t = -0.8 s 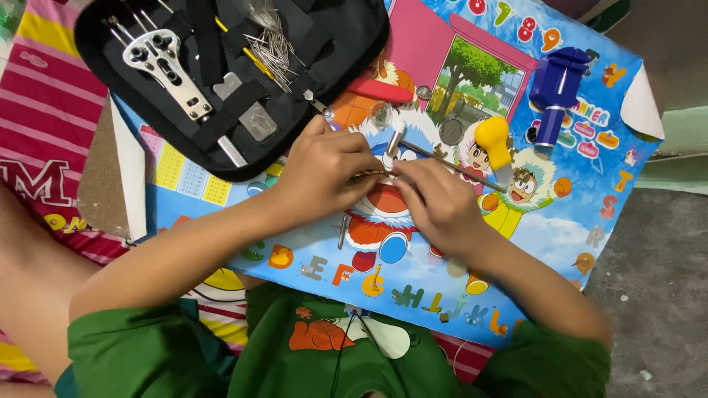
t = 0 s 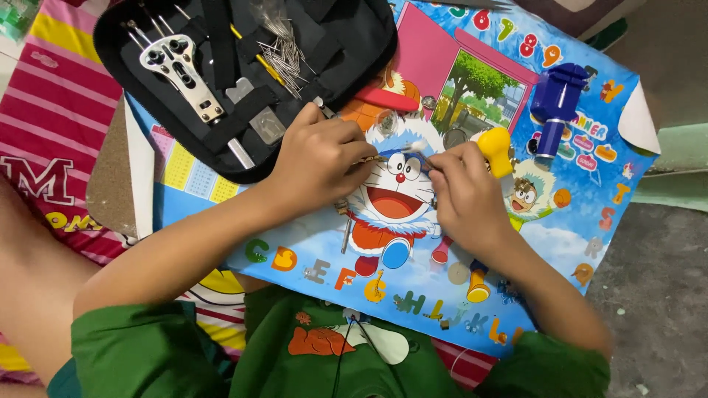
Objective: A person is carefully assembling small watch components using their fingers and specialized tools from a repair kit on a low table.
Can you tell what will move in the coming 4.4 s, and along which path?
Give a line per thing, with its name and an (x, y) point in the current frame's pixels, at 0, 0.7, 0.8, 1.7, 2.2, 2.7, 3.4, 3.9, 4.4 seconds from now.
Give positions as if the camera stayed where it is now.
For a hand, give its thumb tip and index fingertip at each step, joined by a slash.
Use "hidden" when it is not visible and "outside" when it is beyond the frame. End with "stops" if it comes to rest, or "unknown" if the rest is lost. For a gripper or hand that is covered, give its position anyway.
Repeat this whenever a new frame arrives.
gold metal watch band: (368, 160) (372, 170) (372, 172) (372, 164) (378, 163) (370, 163) (370, 164) (375, 165) (383, 173)
small watchmaker's hammer: (426, 160) (415, 195) (417, 195) (417, 179) (424, 171) (409, 174) (414, 175) (423, 155) (442, 167)
left hand: (372, 155)/(372, 153) (383, 171)/(384, 165) (386, 176)/(388, 171) (375, 160)/(372, 158) (375, 155)/(368, 159) (373, 159)/(366, 160) (373, 159)/(368, 159) (384, 163)/(391, 143) (390, 172)/(396, 154)
right hand: (436, 167)/(431, 163) (401, 176)/(394, 172) (403, 176)/(395, 174) (397, 187)/(398, 174) (422, 174)/(408, 153) (416, 174)/(395, 155) (421, 175)/(399, 155) (424, 157)/(417, 136) (399, 178)/(396, 172)

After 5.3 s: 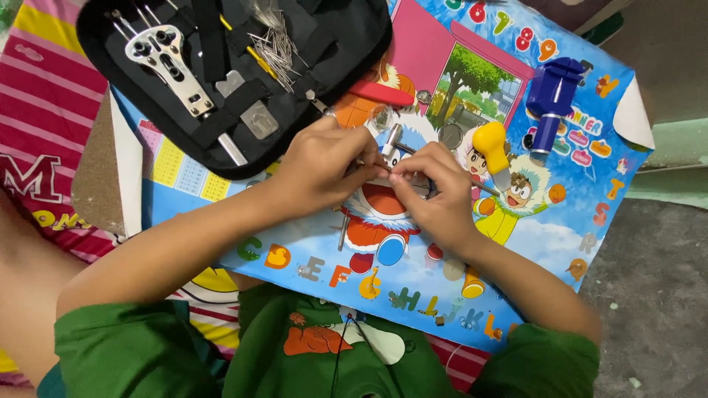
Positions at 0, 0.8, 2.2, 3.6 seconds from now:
gold metal watch band: (376, 167) (393, 178) (401, 177) (403, 170)
left hand: (386, 169)/(371, 164) (393, 172)/(396, 167) (396, 178)/(401, 171) (400, 176)/(401, 174)
right hand: (394, 172)/(391, 172) (405, 169)/(403, 171) (406, 180)/(403, 178) (408, 176)/(405, 174)

